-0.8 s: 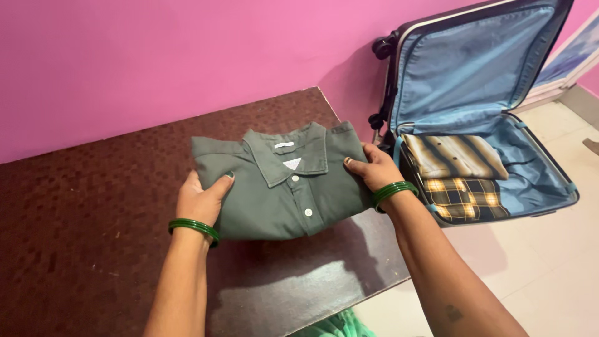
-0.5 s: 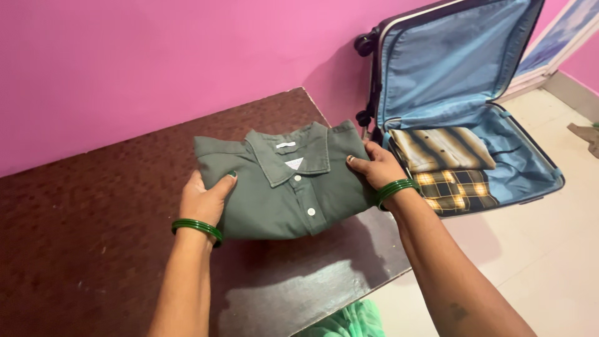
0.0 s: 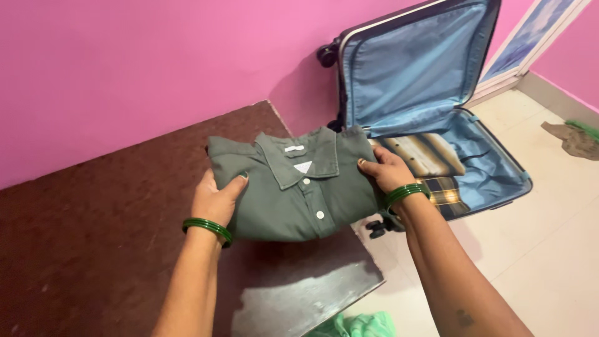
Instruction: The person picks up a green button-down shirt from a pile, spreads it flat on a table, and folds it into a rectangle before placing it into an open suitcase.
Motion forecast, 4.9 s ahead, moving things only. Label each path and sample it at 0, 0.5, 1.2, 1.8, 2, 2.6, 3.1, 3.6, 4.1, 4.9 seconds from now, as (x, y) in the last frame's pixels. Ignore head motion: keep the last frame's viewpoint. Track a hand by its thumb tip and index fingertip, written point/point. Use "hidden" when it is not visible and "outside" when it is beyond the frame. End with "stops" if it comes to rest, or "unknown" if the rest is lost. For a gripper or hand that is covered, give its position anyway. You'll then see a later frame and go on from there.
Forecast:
folded green button-down shirt: (296, 189) (372, 166) (410, 191) (393, 206) (395, 205) (399, 205) (394, 212) (392, 212) (396, 210) (407, 196)
left hand: (244, 175)/(235, 159) (328, 156)/(317, 142) (377, 193)/(363, 179) (360, 214)/(341, 192) (365, 217)/(344, 187) (391, 227)/(376, 183) (390, 239)/(374, 195) (373, 247)/(374, 200) (393, 230)/(372, 190) (393, 200)/(371, 168)
right hand: (359, 160)/(354, 150) (426, 149)/(420, 141) (456, 182)/(453, 170) (440, 205)/(443, 190) (439, 207)/(446, 189) (420, 203)/(433, 175) (403, 220)/(419, 192) (420, 233)/(422, 191) (415, 204)/(426, 182) (404, 168)/(408, 155)

